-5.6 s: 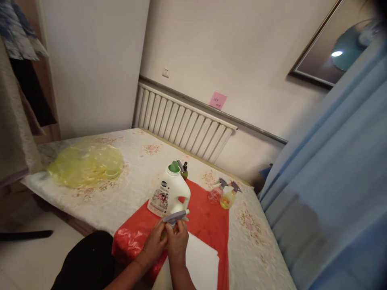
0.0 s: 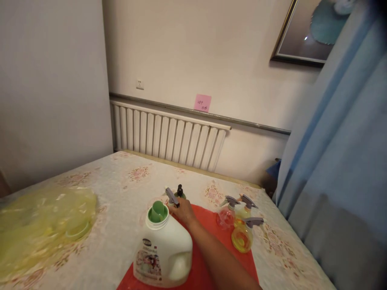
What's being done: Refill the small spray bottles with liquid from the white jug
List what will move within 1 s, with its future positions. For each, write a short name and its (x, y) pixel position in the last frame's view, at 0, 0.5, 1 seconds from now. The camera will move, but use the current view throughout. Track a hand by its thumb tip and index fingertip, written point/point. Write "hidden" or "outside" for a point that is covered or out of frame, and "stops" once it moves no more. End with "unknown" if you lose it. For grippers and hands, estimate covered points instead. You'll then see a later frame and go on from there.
orange ribbed spray bottle: hidden (199, 221) outside
grey spray head with dip tube: (172, 197) (214, 199) (250, 264)
right hand: (170, 206)/(170, 206) (208, 209)/(208, 206) (238, 283)/(239, 287)

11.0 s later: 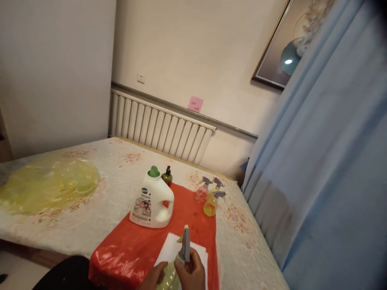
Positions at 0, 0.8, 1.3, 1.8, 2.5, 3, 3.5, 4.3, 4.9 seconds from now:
orange ribbed spray bottle: (169, 278) (168, 278) (167, 278) (171, 266) (170, 235) (166, 234) stops
grey spray head with dip tube: (185, 245) (185, 245) (184, 245) (190, 237) (190, 219) (204, 198) (210, 209) (202, 201) (201, 201)
right hand: (176, 258)/(180, 250) (176, 258)/(179, 251) (176, 258)/(179, 252) (181, 245)/(184, 244) (181, 226)/(184, 225) (198, 202)/(203, 198) (205, 208)/(208, 210) (200, 205)/(205, 200) (194, 208)/(200, 201)

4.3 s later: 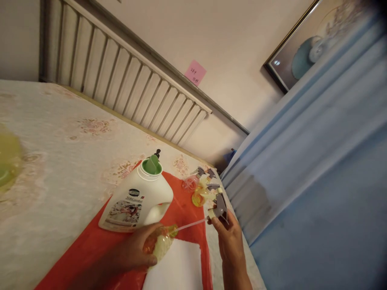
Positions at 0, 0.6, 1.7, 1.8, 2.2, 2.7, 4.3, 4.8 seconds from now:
grey spray head with dip tube: (218, 207) (218, 208) (208, 215) (203, 214) (194, 213) (192, 217) hidden (182, 222)
white jug with green spout: (138, 199) (138, 199) (138, 199) (138, 199) (138, 199) (138, 199) (135, 195) (157, 162)
left hand: (152, 259)/(167, 226) (152, 260)/(166, 226) (149, 266)/(164, 226) (149, 266)/(164, 227) (149, 266)/(163, 227) (149, 265)/(163, 226) (150, 270)/(164, 237) (150, 261)/(162, 229)
right hand: (218, 213)/(219, 205) (212, 218)/(214, 206) (203, 215)/(207, 215) (198, 216)/(202, 215) (193, 212)/(192, 213) (189, 219)/(191, 220) (152, 196)/(155, 191) (174, 167)/(178, 164)

